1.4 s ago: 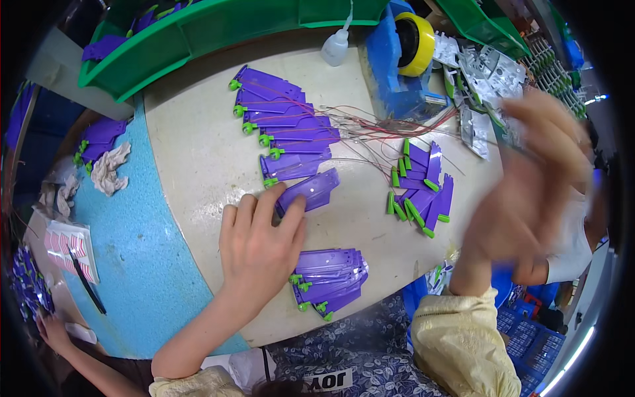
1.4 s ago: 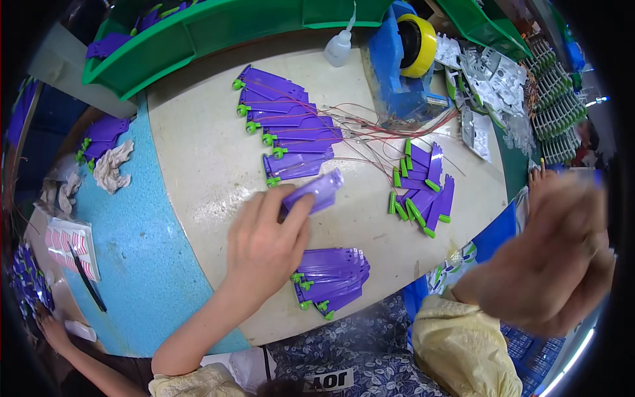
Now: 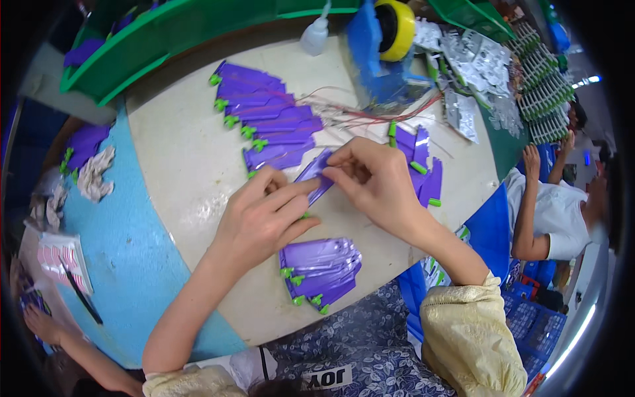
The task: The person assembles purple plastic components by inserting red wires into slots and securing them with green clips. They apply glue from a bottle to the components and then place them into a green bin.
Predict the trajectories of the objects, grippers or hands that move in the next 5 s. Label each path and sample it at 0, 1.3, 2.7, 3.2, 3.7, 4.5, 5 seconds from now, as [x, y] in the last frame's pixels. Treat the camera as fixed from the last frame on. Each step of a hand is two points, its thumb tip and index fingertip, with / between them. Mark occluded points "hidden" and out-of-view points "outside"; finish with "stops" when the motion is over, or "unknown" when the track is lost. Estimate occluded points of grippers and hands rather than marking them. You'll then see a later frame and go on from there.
purple plastic part with green clip: [314, 177] [308, 177] [277, 158] stops
purple plastic part with green clip: [316, 252] [316, 252] [307, 188] [305, 183] [303, 183] [299, 200] [292, 175]
left hand: [309, 220]/[296, 209] [301, 212]/[311, 177] [305, 227]/[287, 218] [306, 226]/[286, 218] [305, 222]/[286, 217] [308, 220]/[301, 171] [291, 215]/[298, 194]
right hand: [339, 159]/[347, 154] [332, 101]/[332, 97] [331, 176]/[331, 175] [336, 156]/[343, 154] [352, 120]/[360, 110] [315, 209]/[306, 197] [332, 96]/[331, 96]

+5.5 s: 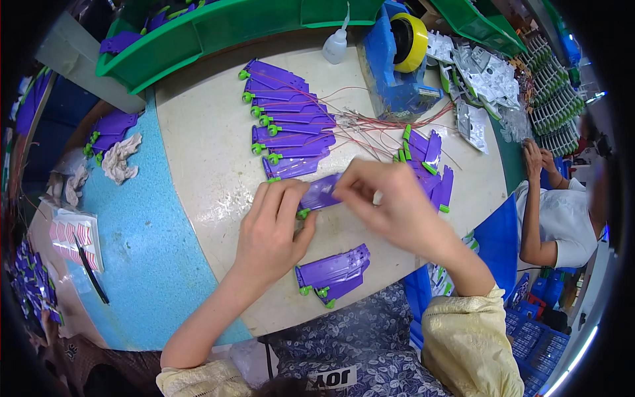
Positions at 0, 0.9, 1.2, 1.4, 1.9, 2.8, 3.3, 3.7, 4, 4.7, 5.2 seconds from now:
purple plastic part with green clip: [322, 192] [326, 198] [328, 198] [325, 202] [334, 187] [331, 185] [327, 185] [322, 160] stops
purple plastic part with green clip: [330, 268] [330, 268] [330, 268] [330, 268] [330, 268] [330, 268] [330, 268] [327, 252] [331, 199] [332, 210] [336, 207]
thin red wire: hidden hidden hidden hidden hidden hidden hidden hidden [381, 218] [430, 234] [437, 231]
left hand: [307, 214]/[307, 183] [326, 221]/[315, 189] [326, 222]/[316, 189] [328, 224]/[319, 190] [325, 228]/[317, 209] [328, 222]/[327, 176] [321, 219]/[323, 197] [313, 267]/[322, 250] [318, 227]/[322, 194] [331, 227]/[322, 181] [333, 227]/[322, 183]
right hand: [346, 189]/[350, 185] [330, 213]/[323, 208] [333, 211]/[327, 208] [331, 218]/[323, 214] [346, 186]/[352, 177] [416, 137]/[418, 144] [349, 176]/[346, 169] [364, 112]/[368, 106] [364, 213]/[366, 201] [325, 214]/[326, 208] [341, 226]/[341, 222]

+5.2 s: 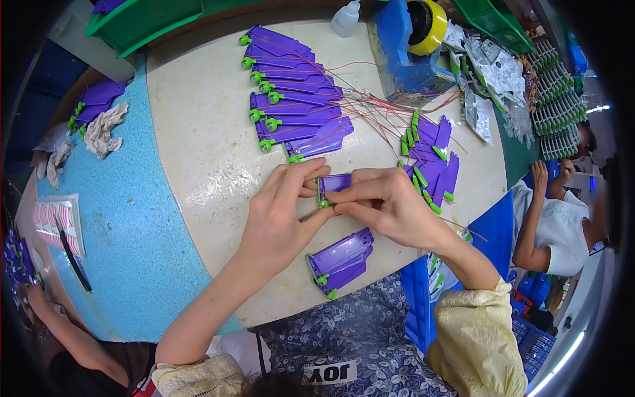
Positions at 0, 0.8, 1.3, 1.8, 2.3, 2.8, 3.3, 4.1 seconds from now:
purple plastic part with green clip: [338, 187] [343, 165] [341, 164] [340, 168] [331, 175] [323, 151] stops
purple plastic part with green clip: [339, 253] [339, 253] [339, 253] [339, 253] [339, 253] [338, 268] [323, 200] [332, 183]
thin red wire: [442, 219] [356, 196] [356, 196] [356, 196] [356, 196] hidden hidden hidden
left hand: [333, 210]/[323, 160] [331, 212]/[317, 196] [328, 214]/[314, 198] [332, 204]/[339, 154] [328, 203]/[324, 152] [324, 282]/[328, 268] [318, 221]/[321, 175] [328, 222]/[315, 199]
right hand: [342, 208]/[342, 204] [359, 163]/[364, 157] [445, 78]/[441, 91] [346, 192]/[332, 178] [341, 164]/[351, 166] [332, 222]/[334, 222] [338, 201]/[340, 197] [345, 186]/[348, 181]

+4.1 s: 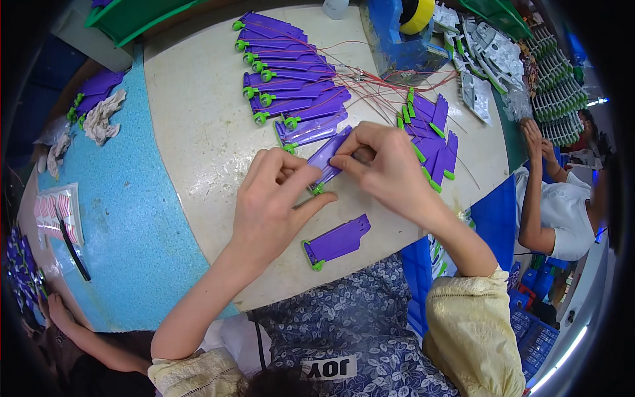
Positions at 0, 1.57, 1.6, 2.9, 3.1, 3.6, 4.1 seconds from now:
purple plastic part with green clip: [327, 161] [326, 155] [329, 154] [321, 137] stops
purple plastic part with green clip: [336, 240] [336, 240] [336, 240] [338, 192] [338, 190] [335, 187] [336, 172]
left hand: [325, 201]/[311, 177] [312, 190]/[323, 160] [314, 191]/[327, 160] [325, 210]/[324, 167] [325, 210]/[322, 169] [324, 208]/[317, 182] [328, 211]/[315, 192]
right hand: [341, 163]/[344, 159] [449, 65]/[449, 61] [442, 69]/[443, 67] [332, 204]/[334, 193] [344, 203]/[346, 194] [335, 202]/[334, 193] [348, 180]/[347, 177]

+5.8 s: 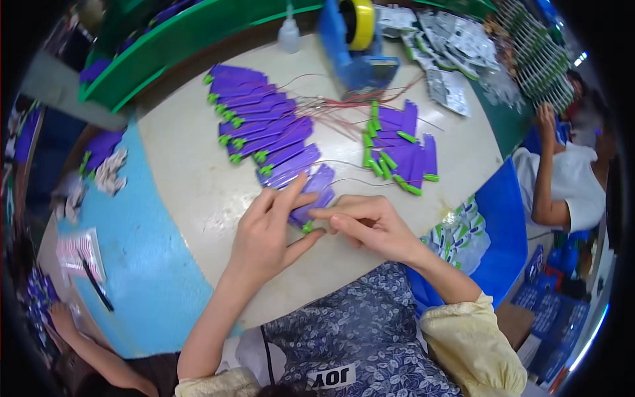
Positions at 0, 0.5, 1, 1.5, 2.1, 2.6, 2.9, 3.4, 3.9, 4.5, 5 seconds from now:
small white glue bottle: [289, 35] [289, 35] [281, 38] [328, 148] [341, 132] [364, 132] [327, 159] [340, 184] [345, 190] [367, 171] [368, 171]
crumpled white rag: [110, 172] [110, 172] [110, 172] [110, 172] [110, 172] [110, 172] hidden hidden hidden hidden [116, 191]
stack of wired purple plastic parts: [256, 117] [256, 117] [257, 121] [306, 203] [301, 194] stops
purple plastic part with green clip: [237, 76] [237, 76] [235, 81] [280, 162] [268, 138] stops
left hand: [316, 231]/[304, 174] [316, 233]/[316, 210] [230, 93]/[220, 70] [264, 182]/[268, 157] [260, 161]/[244, 116] [132, 174]/[118, 152] [94, 192]/[91, 178] [222, 116]/[228, 48] [324, 79]/[281, 24] unknown
right hand: [330, 222]/[311, 214] [348, 188]/[344, 176] [267, 48]/[294, 25] [317, 161]/[311, 138] [324, 133]/[332, 129] [364, 137]/[348, 137] [298, 169]/[284, 159] [339, 202]/[319, 174] [345, 198]/[325, 179] [364, 188]/[354, 161] [362, 180]/[351, 161]

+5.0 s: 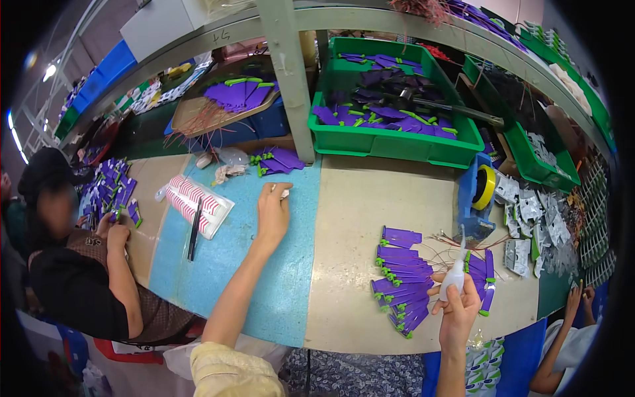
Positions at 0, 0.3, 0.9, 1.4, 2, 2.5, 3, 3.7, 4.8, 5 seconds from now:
small white glue bottle: [452, 282] [381, 282] [390, 297] [397, 302] [451, 269] [442, 258] [447, 264] [439, 260] [445, 271] [460, 273]
crumpled white rag: [283, 192] [341, 242] [367, 264] [362, 257] [307, 212] stops
purple plastic part with green clip: [402, 237] [402, 237] [402, 237] [402, 237] [405, 235] [404, 234] [405, 234] [403, 206] stops
purple plastic part with green clip: [399, 255] [399, 255] [399, 255] [399, 255] [399, 255] [399, 255] [399, 255] [397, 242] [399, 224] [399, 224]
purple plastic part with green clip: hidden hidden hidden hidden hidden hidden [407, 261] [407, 261] [396, 246] [393, 239]
purple plastic part with green clip: hidden hidden hidden hidden hidden hidden hidden [408, 274] [408, 274] [404, 256]
left hand: [291, 199]/[292, 180] [325, 223]/[350, 213] [372, 251]/[383, 254] [350, 233]/[371, 231] [395, 244]/[400, 222] [392, 248]/[400, 217] [392, 248]/[399, 218] [383, 256]/[388, 237] [384, 261]/[388, 243] [384, 273]/[383, 261]
right hand: [448, 283]/[446, 273] [379, 288]/[377, 274] [380, 302]/[381, 293] [394, 307]/[388, 296] [444, 268]/[443, 271] [430, 256]/[436, 254] [439, 261]/[443, 261] [432, 257]/[435, 262] [437, 270]/[439, 271] [452, 269]/[452, 271]

